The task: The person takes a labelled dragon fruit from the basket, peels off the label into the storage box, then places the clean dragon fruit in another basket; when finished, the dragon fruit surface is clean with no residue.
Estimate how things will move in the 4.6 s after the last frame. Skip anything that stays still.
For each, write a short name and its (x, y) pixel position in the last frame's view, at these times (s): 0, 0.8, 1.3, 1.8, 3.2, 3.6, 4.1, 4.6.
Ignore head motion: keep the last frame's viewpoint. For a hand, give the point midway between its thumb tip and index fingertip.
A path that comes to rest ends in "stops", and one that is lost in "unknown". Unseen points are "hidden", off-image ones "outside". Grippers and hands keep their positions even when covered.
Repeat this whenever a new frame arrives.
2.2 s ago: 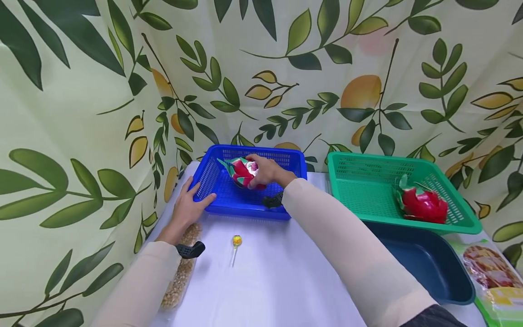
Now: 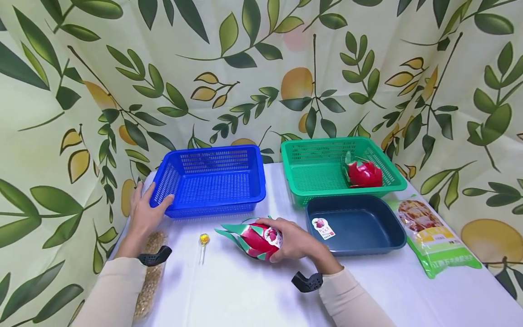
left hand: (160, 189) (214, 214) (247, 228) (259, 236) (259, 241) stops
right hand: (264, 244) (267, 238) (269, 238) (268, 239) (260, 231) (261, 234) (265, 233) (272, 222)

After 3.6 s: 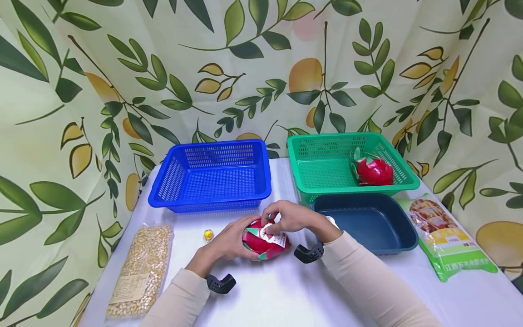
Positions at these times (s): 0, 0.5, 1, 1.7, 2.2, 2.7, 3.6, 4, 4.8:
white fruit label sticker: (274, 236) (275, 237) (281, 231) (328, 195) (353, 212) (354, 222) (352, 225) stops
right hand: (266, 233) (270, 232) (277, 221) (331, 187) (354, 203) (356, 216) (354, 226) (352, 225) (372, 207)

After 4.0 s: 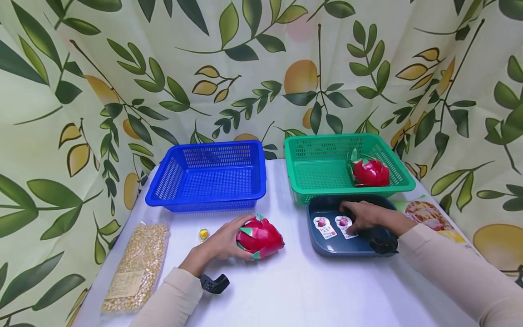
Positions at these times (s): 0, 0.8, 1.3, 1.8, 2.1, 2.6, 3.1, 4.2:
red dragon fruit: (259, 238) (259, 238) (259, 237) (261, 238) (267, 237) (281, 222) (299, 190) (336, 166)
left hand: (257, 238) (258, 238) (258, 239) (259, 239) (265, 238) (279, 222) (296, 190) (336, 162)
right hand: (347, 226) (366, 207) (395, 179) (403, 181) (401, 183) stops

